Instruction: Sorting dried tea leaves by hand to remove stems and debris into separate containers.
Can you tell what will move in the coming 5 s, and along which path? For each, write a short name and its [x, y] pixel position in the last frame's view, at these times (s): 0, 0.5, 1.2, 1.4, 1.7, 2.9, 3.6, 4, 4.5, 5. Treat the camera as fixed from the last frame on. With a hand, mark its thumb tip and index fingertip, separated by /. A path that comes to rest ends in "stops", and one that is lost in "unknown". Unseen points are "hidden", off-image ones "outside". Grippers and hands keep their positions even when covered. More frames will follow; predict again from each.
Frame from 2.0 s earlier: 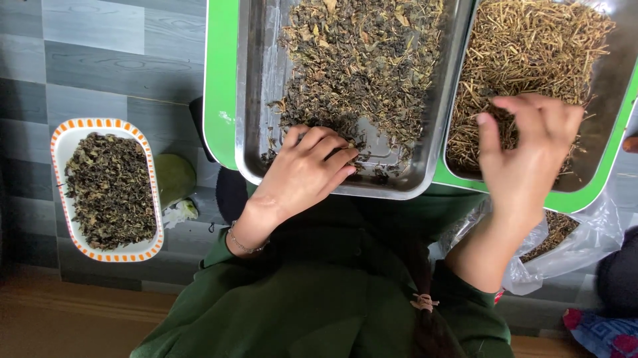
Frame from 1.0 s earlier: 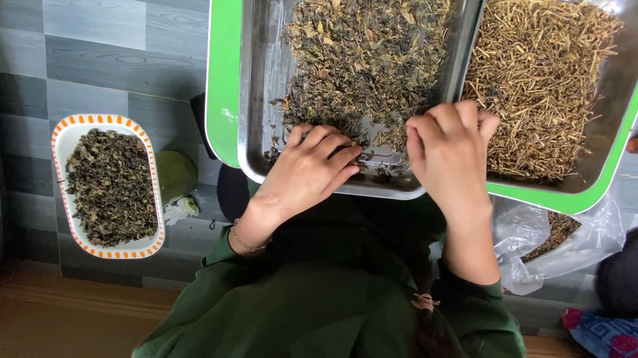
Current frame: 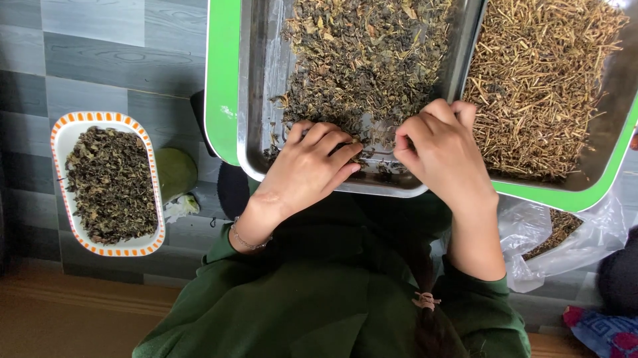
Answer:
right hand: [401, 134]/[408, 143] [414, 133]/[411, 138] [418, 128]/[412, 126] [396, 131]/[403, 129] [396, 131]/[399, 133] [418, 135]/[421, 138] [394, 136]/[404, 128] [372, 134]/[381, 133] [367, 136]/[381, 130] [450, 130]/[444, 126]

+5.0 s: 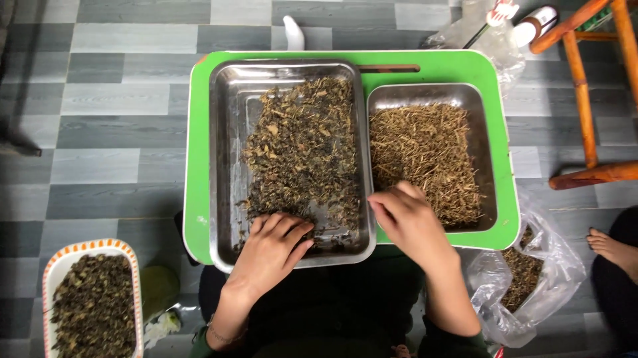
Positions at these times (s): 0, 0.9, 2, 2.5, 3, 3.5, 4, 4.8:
thin dried tea stem: hidden hidden hidden hidden [319, 122] [344, 120] [408, 156] hidden
right hand: [373, 205]/[368, 202] [539, 16]/outside [348, 127]/[346, 126] [317, 119]/[321, 115] [323, 125]/[326, 128] [354, 123]/[343, 119] [408, 166]/[405, 155] [343, 111]/[341, 113]

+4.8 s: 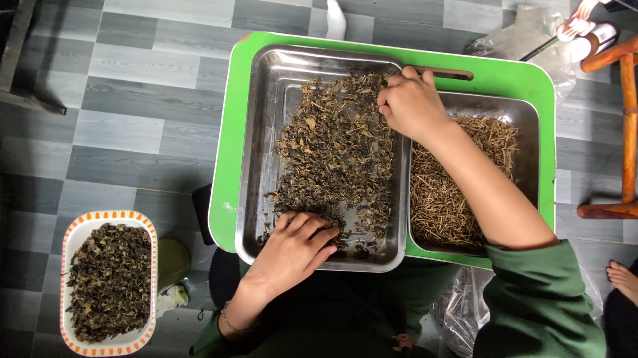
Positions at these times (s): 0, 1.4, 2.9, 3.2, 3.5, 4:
thin dried tea stem: hidden hidden [353, 119] [351, 115] [364, 110] [450, 167]
right hand: [385, 114]/[381, 116] [422, 152]/[426, 150] [359, 123]/[355, 121] [356, 118]/[354, 118] [370, 110]/[365, 110] [457, 173]/[446, 169]

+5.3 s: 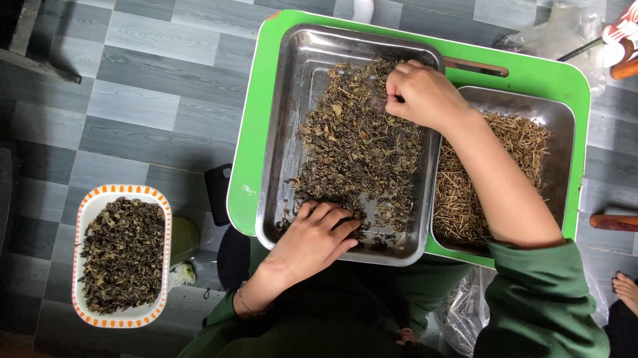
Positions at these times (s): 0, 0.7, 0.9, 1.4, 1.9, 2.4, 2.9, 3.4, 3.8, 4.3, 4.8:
right hand: [389, 108]/[394, 99] [406, 115]/[410, 113] [420, 114]/[413, 101] [557, 88]/[550, 84] outside outside [623, 5]/outside outside [628, 9]/outside [629, 4]/outside outside

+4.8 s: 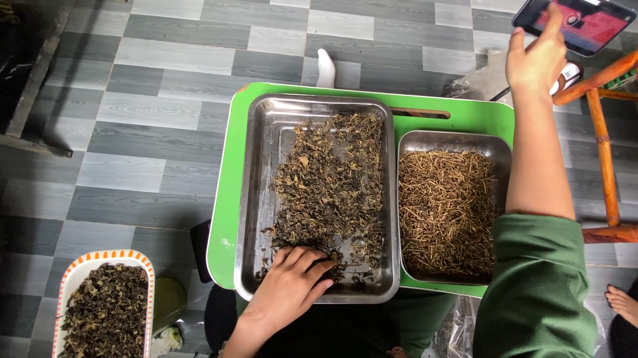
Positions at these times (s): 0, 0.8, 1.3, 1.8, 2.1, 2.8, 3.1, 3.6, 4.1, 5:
thin dried tea stem: hidden hidden hidden hidden hidden hidden [352, 151] [379, 152] [421, 204] hidden
right hand: [522, 29]/[552, 4] [472, 92]/[469, 93] [354, 150]/[344, 148] [357, 144]/[348, 140] [386, 150]/[389, 150] [370, 168]/[370, 168] [357, 150]/[357, 156] [383, 152]/[379, 151] [425, 208]/[421, 203] [369, 178]/[370, 179]

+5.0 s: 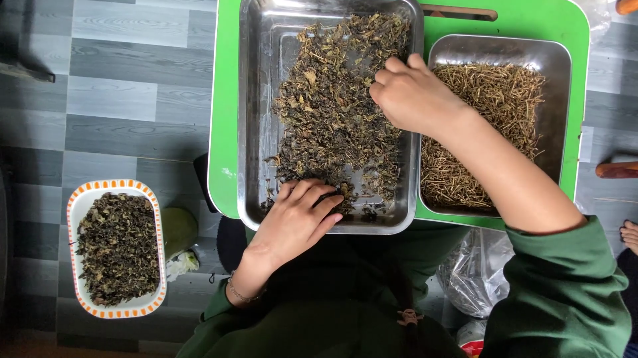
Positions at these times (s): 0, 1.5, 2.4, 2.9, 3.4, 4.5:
left hand: [341, 216]/[339, 198] [341, 218]/[339, 199] [342, 218]/[341, 198] [342, 217]/[340, 198] [342, 217]/[341, 197] [349, 238]/[343, 207]
right hand: [387, 101]/[388, 103] [369, 97]/[367, 87] [373, 98]/[365, 96] [370, 104]/[366, 93] [380, 98]/[384, 93] [387, 112]/[390, 105]

